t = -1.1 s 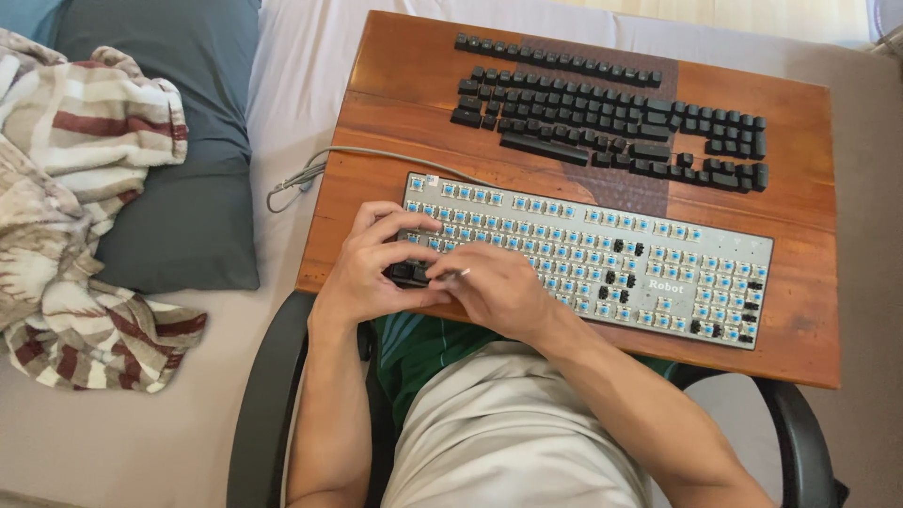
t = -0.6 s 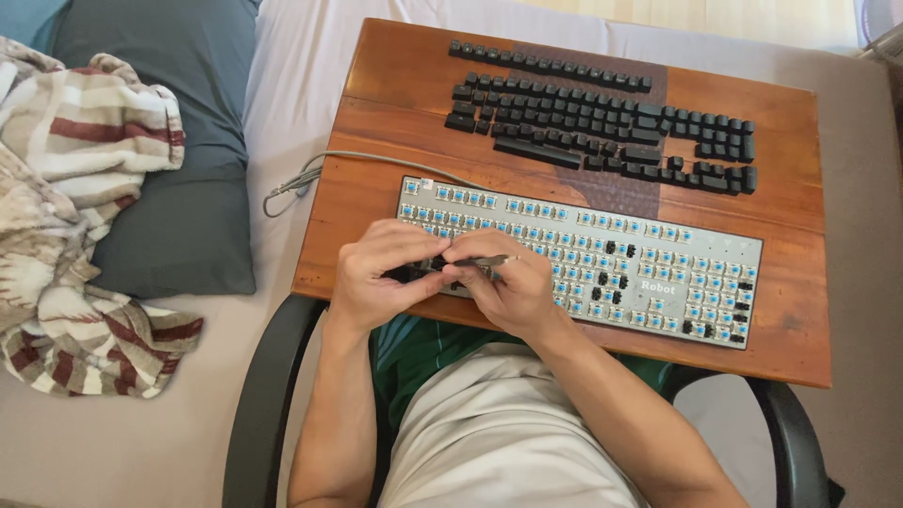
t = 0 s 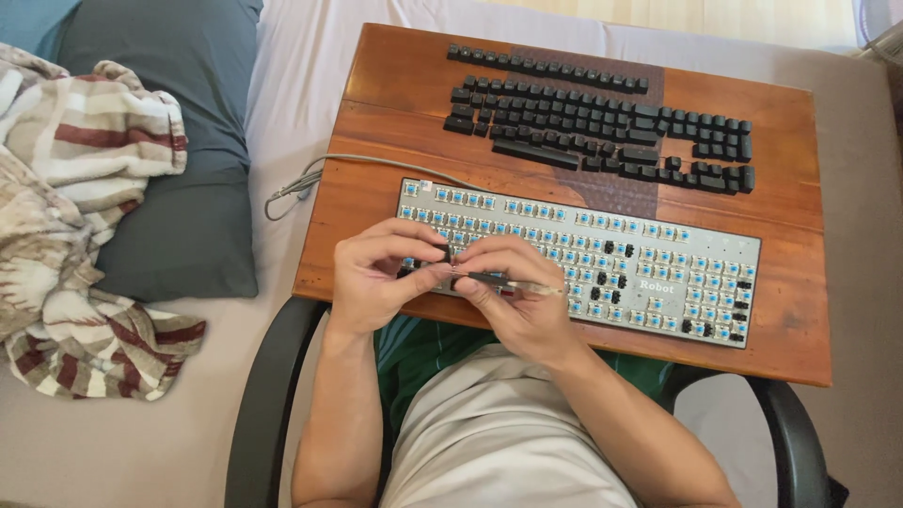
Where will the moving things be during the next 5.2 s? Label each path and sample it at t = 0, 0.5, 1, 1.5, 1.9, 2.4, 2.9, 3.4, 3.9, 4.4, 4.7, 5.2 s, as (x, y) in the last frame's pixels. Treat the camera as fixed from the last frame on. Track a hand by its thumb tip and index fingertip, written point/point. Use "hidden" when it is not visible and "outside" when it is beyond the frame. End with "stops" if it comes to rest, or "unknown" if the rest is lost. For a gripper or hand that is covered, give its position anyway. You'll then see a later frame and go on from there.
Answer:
keycap puller with black handle: (497, 281) (557, 263) (552, 268) (509, 249) (446, 248) (388, 290) (432, 275) (482, 257) (535, 261) (524, 272) (523, 273) (518, 268)
small black keycap: (446, 254) (469, 190) (486, 145) stops
small black keycap: (413, 275) (413, 275) (413, 275) (413, 275) (413, 275) (420, 272) (428, 268) (437, 265) (470, 231) (449, 138) (468, 142) (465, 142)
left hand: (451, 273)/(438, 256) (467, 165)/(471, 150) (478, 149)/(484, 144) (455, 144)/(454, 136) (437, 304)/(426, 243) (426, 281)/(411, 262) (420, 279)/(407, 268) (455, 272)/(437, 260) (476, 256)/(463, 230) (440, 143)/(450, 137) (453, 146)/(466, 143) (442, 138)/(448, 127)
right hand: (457, 278)/(460, 270) (519, 261)/(517, 261) (512, 268)/(513, 266) (483, 262)/(485, 251) (430, 264)/(428, 259) (395, 287)/(387, 272) (411, 278)/(399, 268) (449, 263)/(454, 258) (498, 266)/(495, 263) (488, 273)/(489, 275) (489, 274)/(490, 276) (502, 262)/(484, 265)

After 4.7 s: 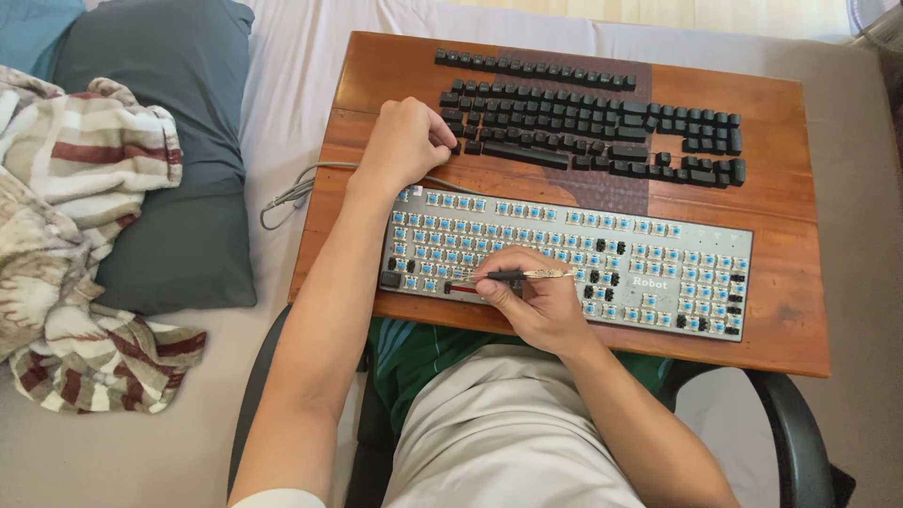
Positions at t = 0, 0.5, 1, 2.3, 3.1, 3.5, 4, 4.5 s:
keycap puller with black handle: (512, 275) (507, 270) (417, 246) (383, 269) (459, 260) (508, 255) (646, 251) (802, 223)
small black keycap: (389, 279) (389, 279) (389, 279) hidden (409, 241) (431, 175) (441, 146) (439, 145)
left hand: (443, 151)/(456, 147) (430, 144)/(436, 133) (371, 235)/(381, 231) (355, 232)/(386, 227) (412, 248)/(400, 235) (437, 185)/(425, 163) (436, 155)/(441, 138) (435, 153)/(437, 142)
right hand: (479, 277)/(480, 279) (491, 265)/(474, 269) (393, 262)/(394, 257) (372, 275)/(360, 265) (427, 262)/(418, 257) (472, 254)/(463, 249) (607, 245)/(585, 248) (789, 229)/(792, 227)

